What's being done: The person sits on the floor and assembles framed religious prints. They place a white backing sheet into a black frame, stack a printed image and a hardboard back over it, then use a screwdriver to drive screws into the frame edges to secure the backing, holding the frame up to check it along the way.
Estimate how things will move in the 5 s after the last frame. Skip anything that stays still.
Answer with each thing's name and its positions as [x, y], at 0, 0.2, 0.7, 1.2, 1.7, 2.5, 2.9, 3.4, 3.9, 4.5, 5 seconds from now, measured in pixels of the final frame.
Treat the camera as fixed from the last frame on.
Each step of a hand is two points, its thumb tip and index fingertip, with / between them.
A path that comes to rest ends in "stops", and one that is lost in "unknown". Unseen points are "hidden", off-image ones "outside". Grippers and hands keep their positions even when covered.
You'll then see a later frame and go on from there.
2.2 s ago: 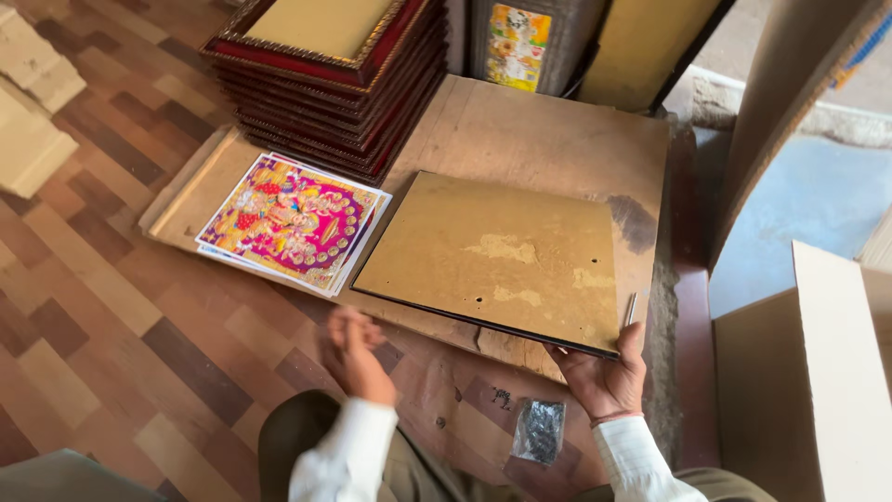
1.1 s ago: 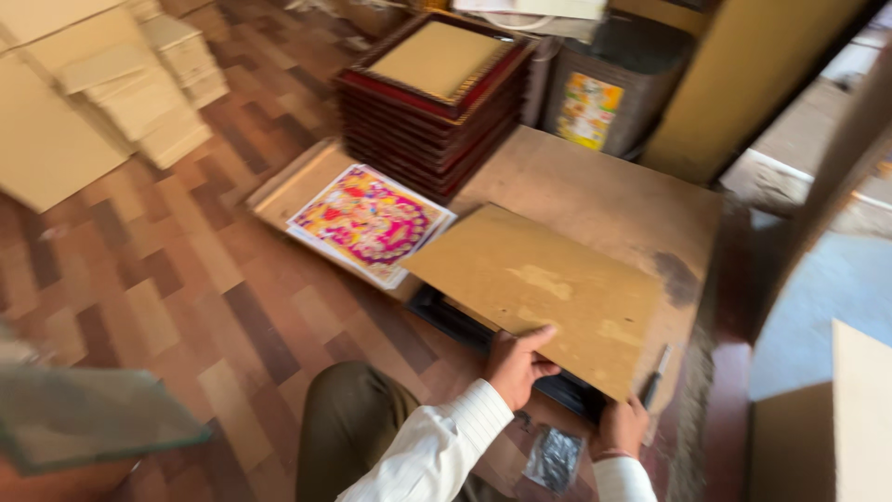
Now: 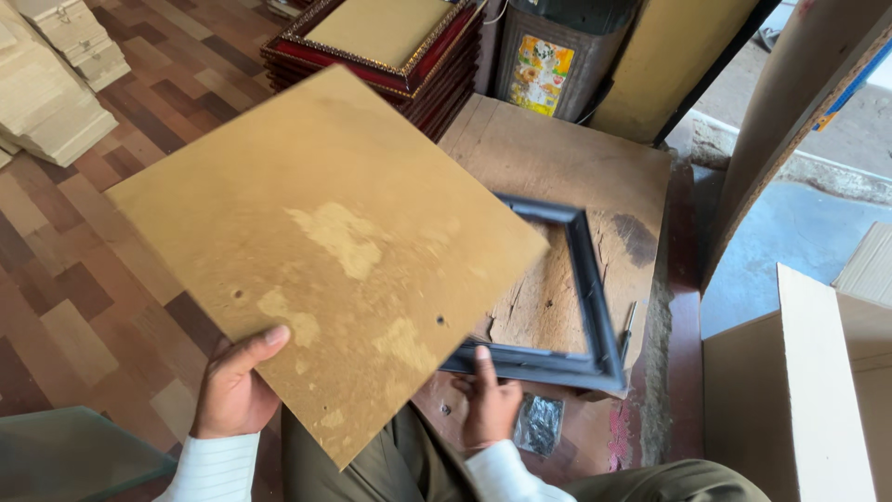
brown hardboard backing: [332, 254] [394, 280] [450, 273] [327, 15] [320, 90] stops
picture frame with black back and red-gold front: [509, 290] [516, 271] [503, 281] [493, 290] [500, 296] [521, 288] [522, 283] [522, 269] stops
clear glass pane: [70, 455] [70, 455] [70, 455] [70, 455] [70, 455] [70, 455] [70, 455] [70, 455] [70, 455] [45, 443] [238, 343]
left hand: [273, 334]/[282, 292] [295, 322]/[319, 287] [386, 267]/[395, 257] [478, 328]/[482, 339] [516, 381]/[515, 377] [439, 295]/[434, 295] [430, 296]/[422, 274] [399, 296]/[382, 281] [79, 501]/[60, 458] [52, 483]/[43, 483] [101, 271]/[76, 280]
right hand: [484, 354]/[479, 355] [456, 354]/[437, 350] [638, 288]/[603, 265] [409, 69]/[407, 70] [629, 291]/[638, 288] [627, 399]/[628, 368] [483, 453]/[473, 438] [476, 422]/[459, 399] [459, 416]/[453, 394] [466, 419]/[455, 399] [458, 372]/[463, 353]

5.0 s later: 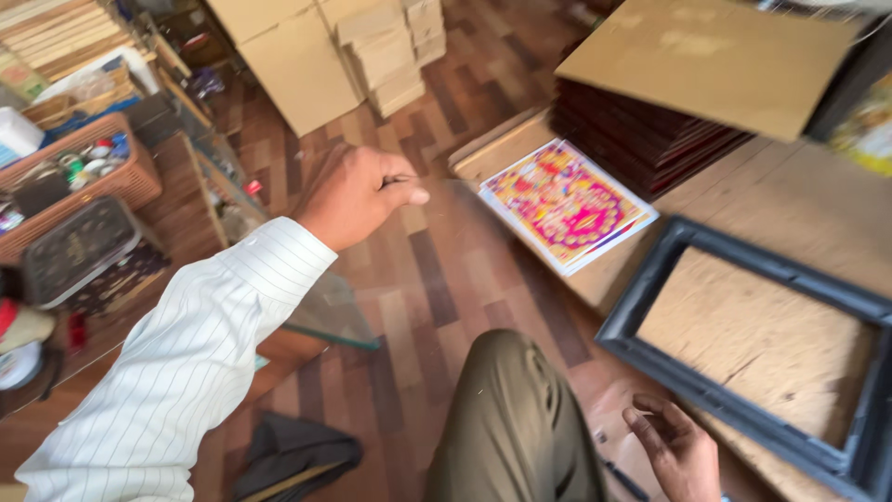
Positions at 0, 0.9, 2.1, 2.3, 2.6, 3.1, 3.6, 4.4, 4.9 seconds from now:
clear glass pane: [467, 286] [760, 340] [748, 351] [748, 351] [749, 350] [757, 345] stops
left hand: [417, 194]/[399, 195] [648, 297]/[645, 281] [649, 323]/[655, 299] [648, 324]/[654, 300] [647, 326]/[657, 301] [653, 325]/[667, 294] [658, 327]/[670, 298] [662, 317]/[671, 289] [660, 318]/[672, 290]
right hand: [629, 414]/[640, 399] outside/[890, 414] [837, 443]/[874, 441] [825, 445]/[876, 437] [813, 458]/[874, 437] [812, 459]/[857, 427] [820, 456]/[867, 428] [779, 417]/[868, 401] [647, 327]/[702, 274]

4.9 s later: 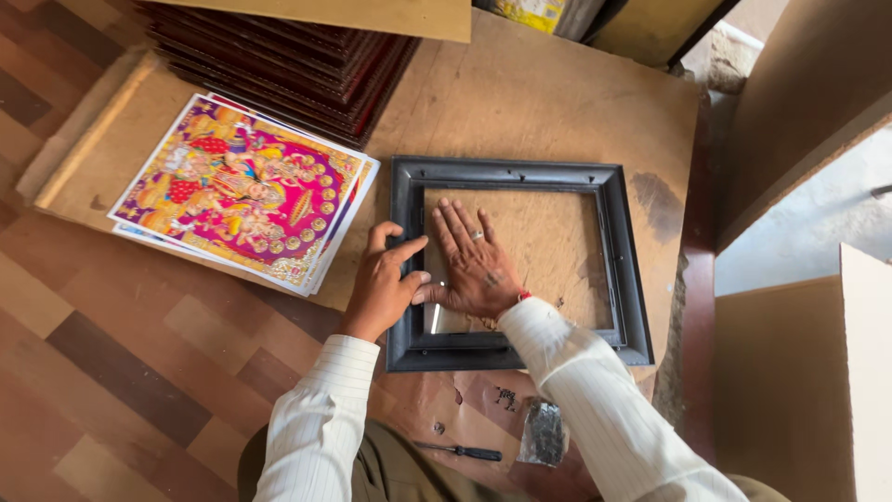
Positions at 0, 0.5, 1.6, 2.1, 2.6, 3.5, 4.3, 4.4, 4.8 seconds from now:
pink deity print with white back: [240, 191] [240, 191] [240, 191] [240, 191] [240, 191] [240, 191] [244, 185] [247, 185] [282, 183]
left hand: [424, 276]/[422, 239] [428, 280]/[427, 241] [429, 282]/[430, 239] [427, 283]/[428, 240] [430, 285]/[429, 242] [383, 269]/[368, 250] [275, 258]/[274, 259] [295, 250]/[280, 249] [242, 196]/[237, 190]
right hand: [416, 302]/[441, 210] [548, 229]/[605, 189] [557, 284]/[606, 239] [412, 300]/[448, 225] [604, 273]/[650, 225] [656, 324]/[668, 315] [653, 316]/[662, 304] [651, 315]/[660, 301] [648, 319]/[652, 302]

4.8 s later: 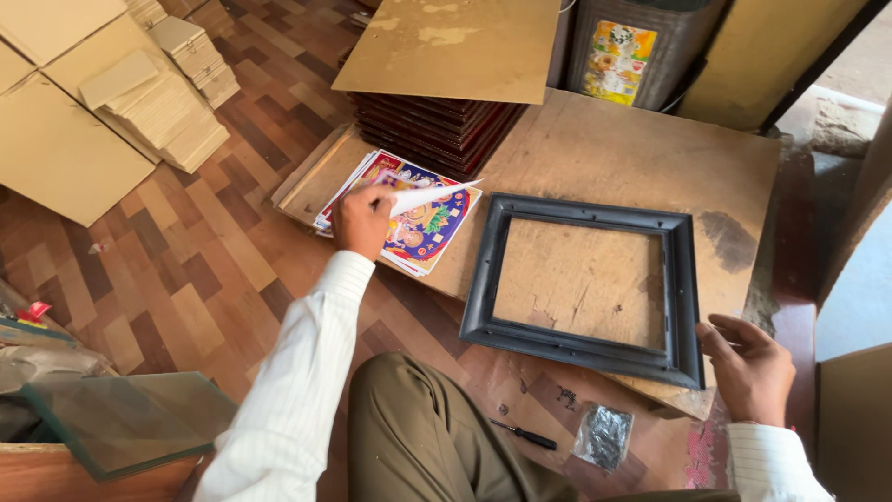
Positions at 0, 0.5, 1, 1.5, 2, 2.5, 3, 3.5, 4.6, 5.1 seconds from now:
pink deity print with white back: [415, 195] [584, 179] [580, 272] stops
left hand: [393, 196]/[391, 193] [528, 112]/[529, 113] [487, 298]/[481, 292] [506, 306]/[508, 280] stops
right hand: [704, 328]/[713, 319] [619, 329]/[584, 327] [651, 329]/[650, 332] [679, 342]/[691, 342] [681, 345]/[700, 334] [677, 345]/[698, 333] [680, 344]/[699, 333] [675, 342]/[696, 332] stops

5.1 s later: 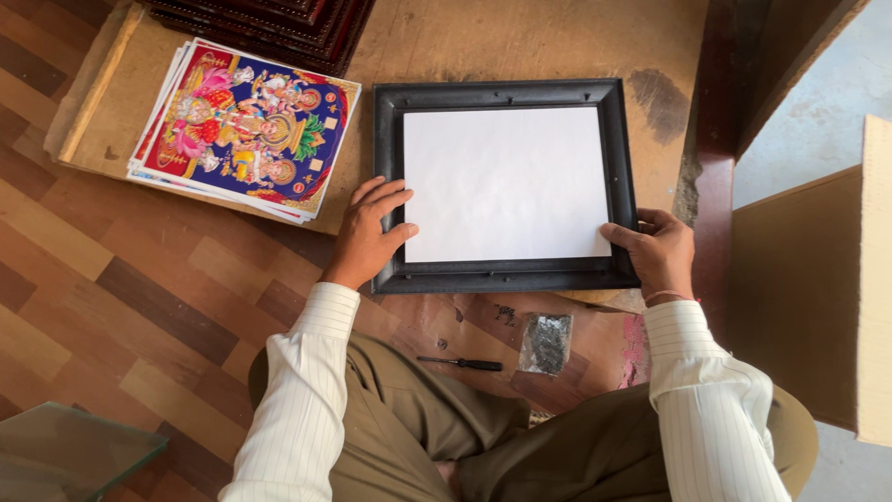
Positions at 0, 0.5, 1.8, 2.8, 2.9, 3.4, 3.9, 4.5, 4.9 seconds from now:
brown hardboard backing: hidden hidden outside outside outside [598, 97] [557, 151] [534, 160] [522, 168]
pink deity print with white back: [503, 185] [509, 186] [483, 221] [483, 221] [483, 221] [483, 221] hidden hidden hidden
left hand: [412, 229]/[409, 195] [411, 230]/[406, 195] [146, 289]/[142, 273] [329, 3]/outside [415, 101]/[420, 90] [609, 309]/[606, 297] [359, 171]/[353, 160] [394, 184]/[386, 170] [402, 192]/[387, 172]

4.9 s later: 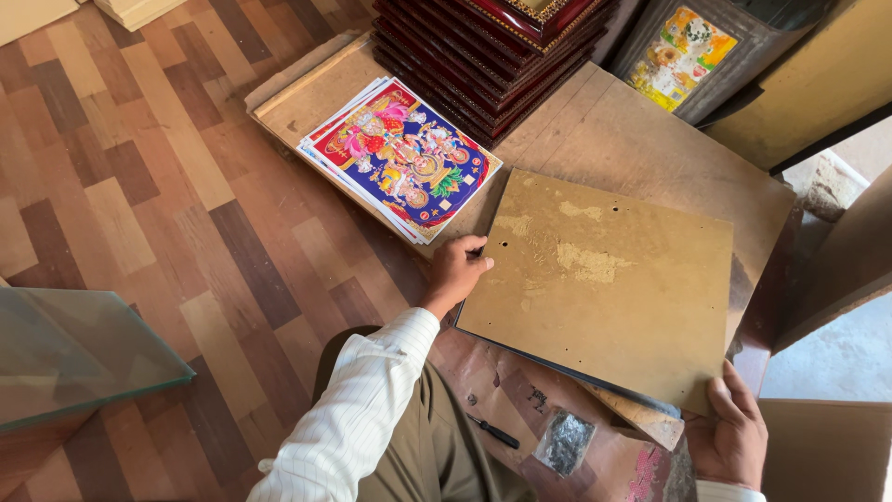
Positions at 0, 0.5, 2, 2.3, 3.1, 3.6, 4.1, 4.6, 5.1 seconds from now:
brown hardboard backing: [604, 286] [587, 286] [583, 288] [583, 287] [581, 288] [622, 276] hidden hidden hidden
picture frame with black back and red-gold front: [583, 293] [584, 290] [583, 290] [585, 288] [582, 289] [623, 279] [629, 466] [650, 478] [629, 477]
clear glass pane: hidden hidden hidden hidden hidden hidden [631, 474] [650, 488] [628, 481]
pink deity print with white back: hidden hidden hidden hidden hidden hidden [623, 466] [646, 483] [619, 473]
left hand: [490, 260]/[484, 239] [487, 267]/[481, 241] [487, 274]/[485, 243] [487, 272]/[487, 240] [502, 269]/[474, 235] [517, 256]/[507, 226] [476, 368]/[460, 360] [453, 372]/[461, 348] [441, 359]/[452, 327]
right hand: [720, 382]/[719, 358] [678, 386]/[695, 369] [614, 406]/[670, 372] [586, 354]/[642, 309] [654, 332]/[711, 323] [701, 353]/[714, 345] outside outside outside

